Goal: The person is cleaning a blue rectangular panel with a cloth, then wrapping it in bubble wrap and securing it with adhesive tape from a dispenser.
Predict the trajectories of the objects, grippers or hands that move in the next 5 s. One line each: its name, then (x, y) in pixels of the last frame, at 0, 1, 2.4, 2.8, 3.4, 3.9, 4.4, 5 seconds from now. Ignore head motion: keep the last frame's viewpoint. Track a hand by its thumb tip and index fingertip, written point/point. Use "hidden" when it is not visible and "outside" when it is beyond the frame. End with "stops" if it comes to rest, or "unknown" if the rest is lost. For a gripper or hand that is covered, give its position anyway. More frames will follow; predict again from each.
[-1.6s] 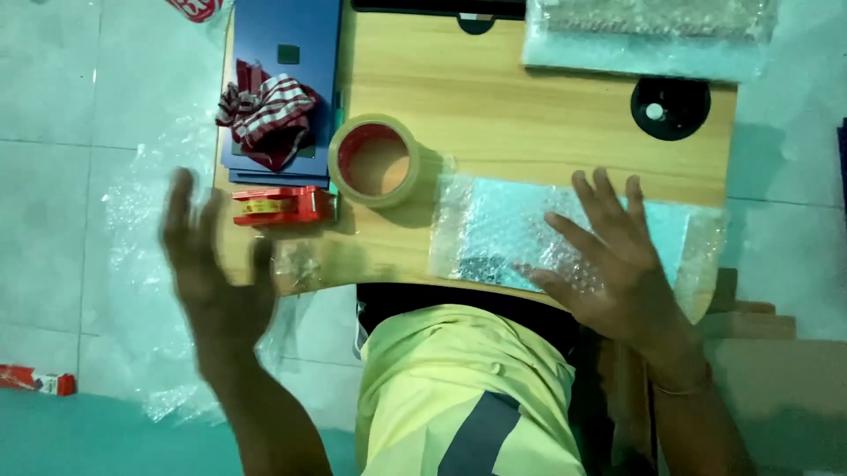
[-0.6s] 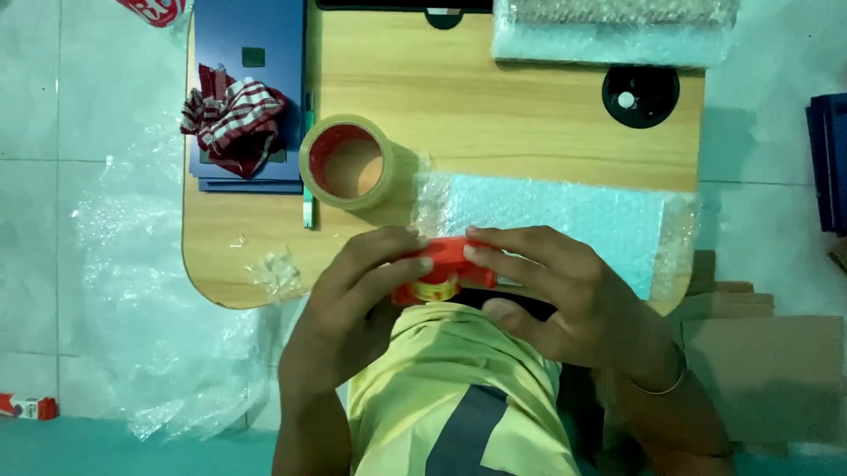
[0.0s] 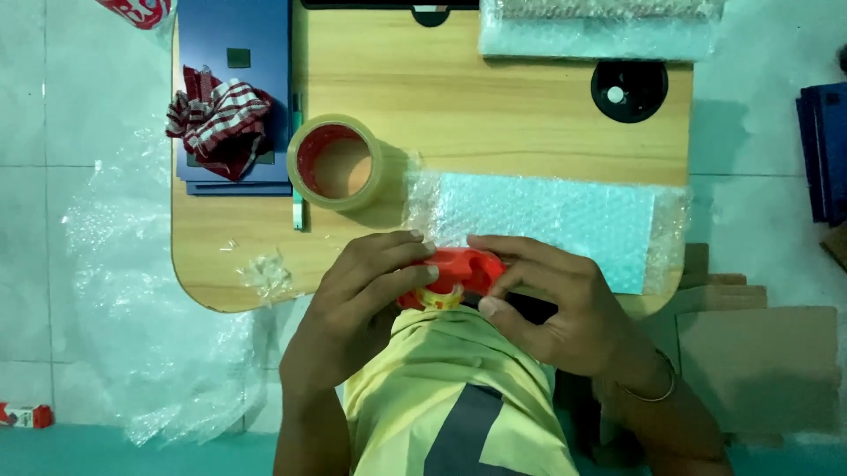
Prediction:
small red tape dispenser: (450, 276) (452, 278) (233, 237) (248, 225) stops
left hand: (417, 296)/(433, 271) (419, 287)/(425, 257) (227, 271)/(183, 240) (274, 272)/(199, 241) (468, 317)/(459, 299) (435, 319)/(441, 310) (402, 297)/(410, 256) (392, 303)/(406, 251)
right hand: (485, 314)/(496, 307) (512, 302)/(521, 305) (517, 294)/(521, 270) (505, 306)/(509, 281) (475, 320)/(471, 304) (460, 353)/(453, 318) (423, 282)/(419, 239) (428, 281)/(414, 243)

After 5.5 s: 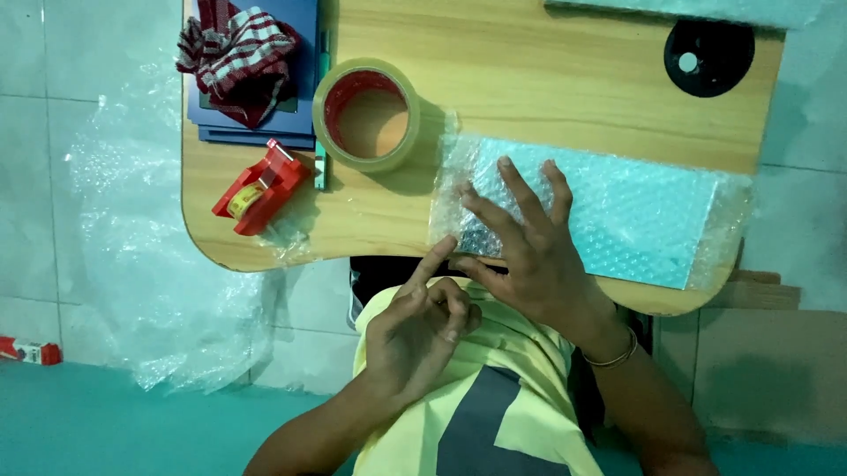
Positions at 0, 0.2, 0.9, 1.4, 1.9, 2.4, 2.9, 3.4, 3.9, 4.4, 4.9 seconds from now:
small red tape dispenser: (261, 189) (261, 189) (261, 189) (261, 189) (261, 189) (261, 189) (261, 189) (382, 253) (485, 287) (488, 301) (485, 307)
left hand: (421, 290)/(456, 241) (415, 283)/(454, 242) (448, 306)/(447, 267) (447, 252)/(453, 233) (446, 274)/(453, 251) (426, 289)/(451, 268) (309, 221)/(218, 178) (371, 278)/(353, 245) (461, 306)/(482, 280) (450, 320)/(476, 289) (453, 330)/(468, 295)
right hand: (456, 262)/(465, 198) (453, 265)/(456, 214) (453, 262)/(459, 219) (455, 266)/(454, 216) (462, 262)/(467, 196) (483, 310)/(524, 202) (583, 279)/(613, 244) (556, 330)/(562, 261) (502, 329)/(517, 317) (555, 348)/(577, 349) (542, 337)/(568, 337)

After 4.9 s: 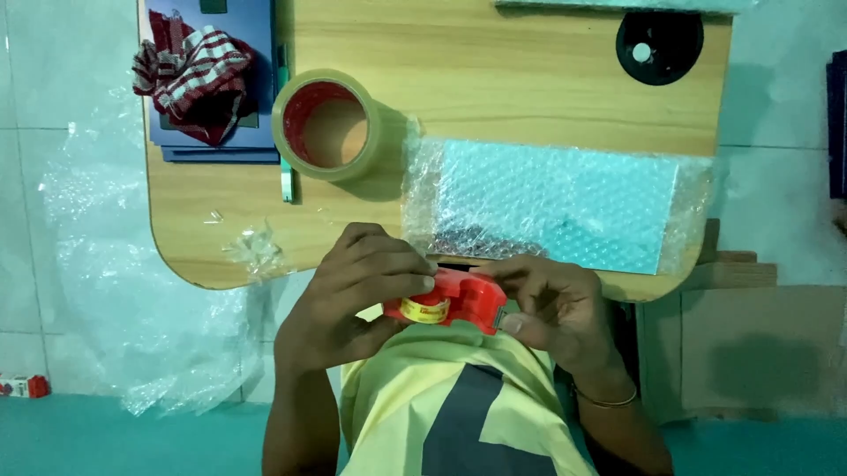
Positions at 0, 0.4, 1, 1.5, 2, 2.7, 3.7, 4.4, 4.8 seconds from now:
small red tape dispenser: (445, 299) (444, 301) (458, 300) (416, 304) (239, 212) stops
left hand: (420, 324)/(430, 288) (418, 322)/(425, 291) (437, 320)/(444, 297) (402, 322)/(396, 292) (244, 241)/(196, 209) (477, 326)/(472, 291) (443, 275)/(442, 271) (529, 387)/(507, 248) (538, 377)/(514, 249)
right hand: (510, 325)/(535, 323) (506, 328)/(532, 327) (527, 304)/(541, 308) (562, 290)/(566, 301) (546, 320)/(528, 277) (496, 373)/(488, 322) (544, 312)/(556, 267) (515, 268)/(537, 223) (515, 270)/(546, 222)

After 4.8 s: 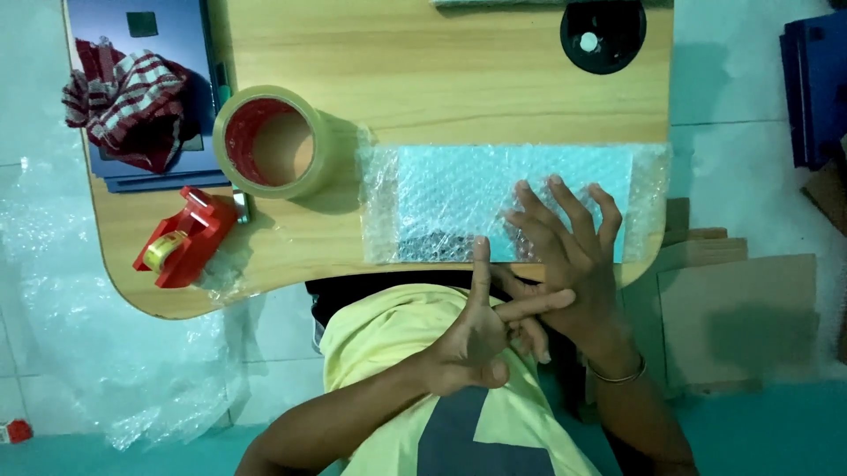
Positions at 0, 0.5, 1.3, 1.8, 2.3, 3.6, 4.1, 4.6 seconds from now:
small red tape dispenser: (184, 239) (184, 239) (184, 239) (184, 239) (184, 239) (184, 239) (165, 225) (331, 274)
left hand: (510, 369)/(480, 241) (527, 412)/(530, 266) (479, 249)/(490, 215) (488, 252)/(491, 225) (478, 266)/(488, 229) (466, 303)/(469, 255) (186, 246)/(128, 233) (361, 316)/(284, 262)
right hand: (484, 263)/(507, 212) (481, 255)/(488, 213) (482, 253)/(494, 212) (485, 251)/(496, 212) (487, 248)/(499, 209) (486, 260)/(506, 207) (527, 281)/(542, 259) (428, 322)/(430, 242)

